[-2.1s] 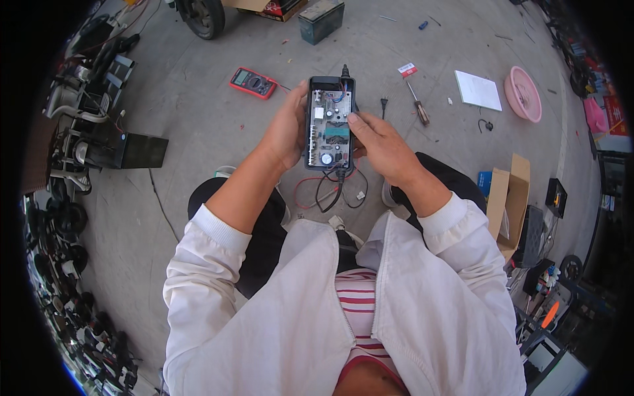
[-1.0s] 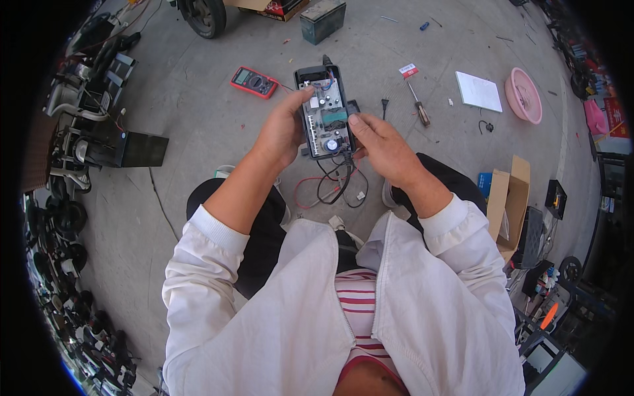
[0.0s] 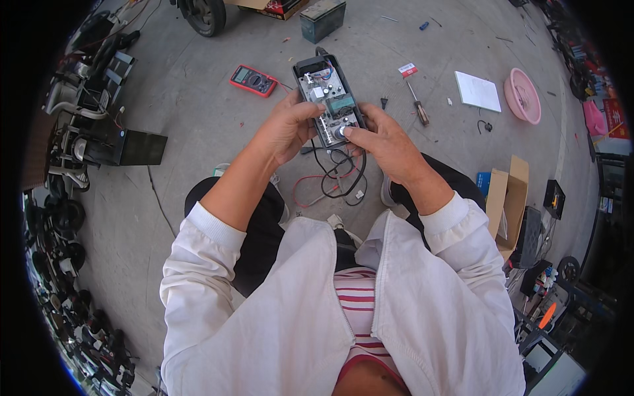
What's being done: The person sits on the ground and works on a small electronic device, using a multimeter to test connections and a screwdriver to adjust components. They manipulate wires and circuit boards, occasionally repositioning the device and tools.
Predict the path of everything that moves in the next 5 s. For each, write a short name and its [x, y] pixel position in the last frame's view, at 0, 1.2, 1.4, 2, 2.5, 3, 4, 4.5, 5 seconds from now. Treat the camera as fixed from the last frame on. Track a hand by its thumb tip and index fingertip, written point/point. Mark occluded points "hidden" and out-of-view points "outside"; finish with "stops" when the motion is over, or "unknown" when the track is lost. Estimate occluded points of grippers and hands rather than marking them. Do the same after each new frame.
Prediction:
open black charger with circuit board: [329, 102] [332, 102] [331, 102] [311, 95] [296, 91] [293, 93] [305, 101] [301, 103] [299, 105]
left hand: [324, 106]/[327, 85] [338, 117]/[326, 92] [338, 117]/[326, 92] [315, 100]/[306, 81] [295, 96]/[290, 79] [287, 96]/[285, 80] [289, 99]/[300, 81] [275, 83]/[298, 82] [272, 82]/[296, 82]
right hand: [345, 130]/[346, 112] [348, 132]/[349, 130] [348, 132]/[352, 132] [373, 111]/[363, 107] [388, 103]/[381, 101] [385, 92]/[382, 94] [364, 115]/[365, 111] [362, 117]/[362, 113] [360, 119]/[359, 114]

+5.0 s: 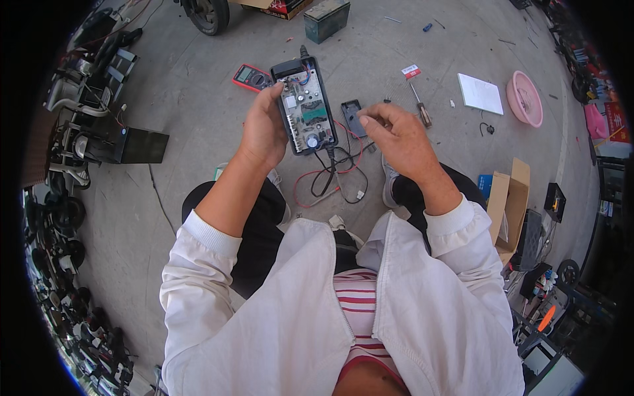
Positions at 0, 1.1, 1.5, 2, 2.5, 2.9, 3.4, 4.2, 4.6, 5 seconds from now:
open black charger with circuit board: [304, 106] [289, 90] [282, 94] [282, 94] [285, 91] [280, 101] [306, 101] [322, 97] [319, 100] [316, 99]
left hand: [277, 83]/[301, 83] [259, 72]/[287, 68] [247, 75]/[279, 67] [249, 74]/[281, 69] [248, 71]/[285, 65] [247, 80]/[276, 74] [272, 76]/[304, 76] [292, 71]/[321, 73] [289, 74]/[318, 76] [293, 81]/[316, 82]
right hand: [365, 121]/[364, 117] [324, 326]/[327, 304] [312, 350]/[308, 333] [319, 360]/[309, 342] [329, 355]/[314, 336] [370, 264]/[355, 234] [339, 118]/[339, 115] [352, 129]/[352, 111] [350, 128]/[351, 116] [347, 128]/[351, 120]

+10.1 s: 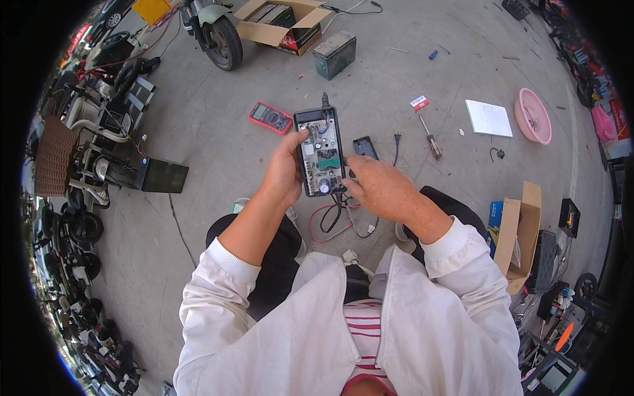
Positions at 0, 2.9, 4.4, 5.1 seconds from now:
open black charger with circuit board: [321, 151] [310, 143] [329, 137] [324, 139]
left hand: [303, 131]/[320, 133] [295, 125]/[315, 118] [305, 116]/[328, 115] [300, 118]/[324, 116]

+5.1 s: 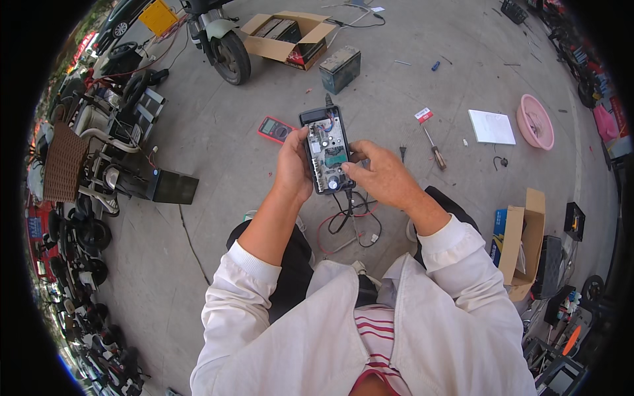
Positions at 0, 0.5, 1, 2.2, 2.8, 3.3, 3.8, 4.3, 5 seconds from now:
open black charger with circuit board: [327, 149] [328, 150] [328, 151] [327, 151] [327, 152] [326, 151] [327, 151] [327, 152] [336, 160]
left hand: [304, 129]/[327, 127] [305, 129]/[328, 129] [306, 129]/[330, 129] [306, 130]/[327, 132] [307, 130]/[328, 131] [308, 129]/[328, 130] [307, 129]/[329, 130] [303, 127]/[327, 127] [319, 133]/[338, 135]
right hand: [347, 167]/[353, 152] [348, 167]/[353, 153] [347, 167]/[353, 155] [346, 167]/[352, 155] [343, 164]/[353, 156] [342, 166]/[351, 158] [343, 166]/[352, 159] [344, 166]/[352, 158] [368, 142]/[369, 129]

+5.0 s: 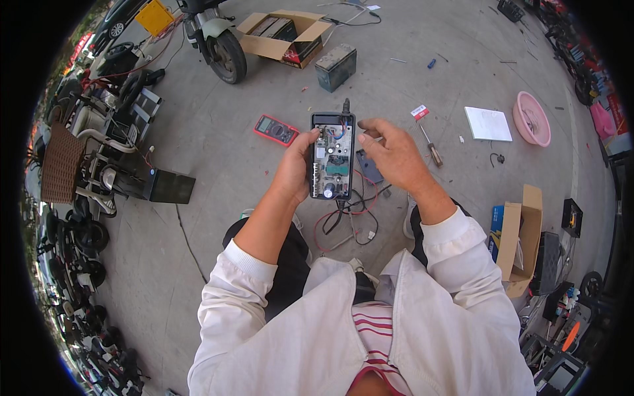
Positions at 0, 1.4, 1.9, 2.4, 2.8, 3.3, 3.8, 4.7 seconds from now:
open black charger with circuit board: [332, 156] [331, 156] [332, 157] [326, 151] [326, 147] [326, 146] [325, 147] [329, 137]
right hand: [363, 138]/[364, 126] [355, 145]/[358, 139] [355, 146]/[358, 141] [353, 148]/[357, 141] [351, 145]/[353, 145] [351, 144]/[352, 148] [350, 144]/[352, 147] [344, 162]/[351, 144]

